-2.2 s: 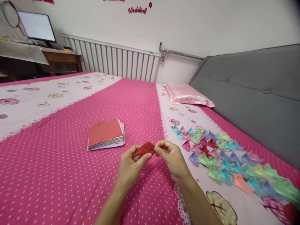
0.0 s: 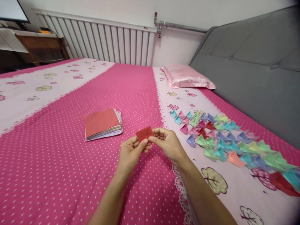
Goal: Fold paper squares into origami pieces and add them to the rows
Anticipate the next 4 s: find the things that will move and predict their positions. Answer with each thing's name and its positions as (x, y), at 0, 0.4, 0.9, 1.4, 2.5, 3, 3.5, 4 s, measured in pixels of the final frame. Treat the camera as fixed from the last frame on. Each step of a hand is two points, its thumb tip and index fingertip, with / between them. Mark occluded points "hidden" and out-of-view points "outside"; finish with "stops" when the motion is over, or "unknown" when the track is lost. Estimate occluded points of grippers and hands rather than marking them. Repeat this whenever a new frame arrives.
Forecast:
red folded origami paper: (144, 134) (143, 133) (143, 137) (147, 143) (152, 140) (143, 136) (142, 139) (143, 140)
left hand: (149, 140)/(149, 135) (148, 139)/(148, 135) (148, 140)/(146, 138) (150, 142)/(150, 139) (155, 148)/(153, 151) (133, 130)/(144, 136) (140, 137)/(143, 136) (141, 137)/(145, 139)
right hand: (149, 138)/(149, 134) (147, 140)/(147, 133) (147, 142)/(148, 137) (148, 137)/(148, 136) (155, 131)/(158, 135) (148, 141)/(142, 141) (149, 144)/(143, 136) (149, 146)/(142, 140)

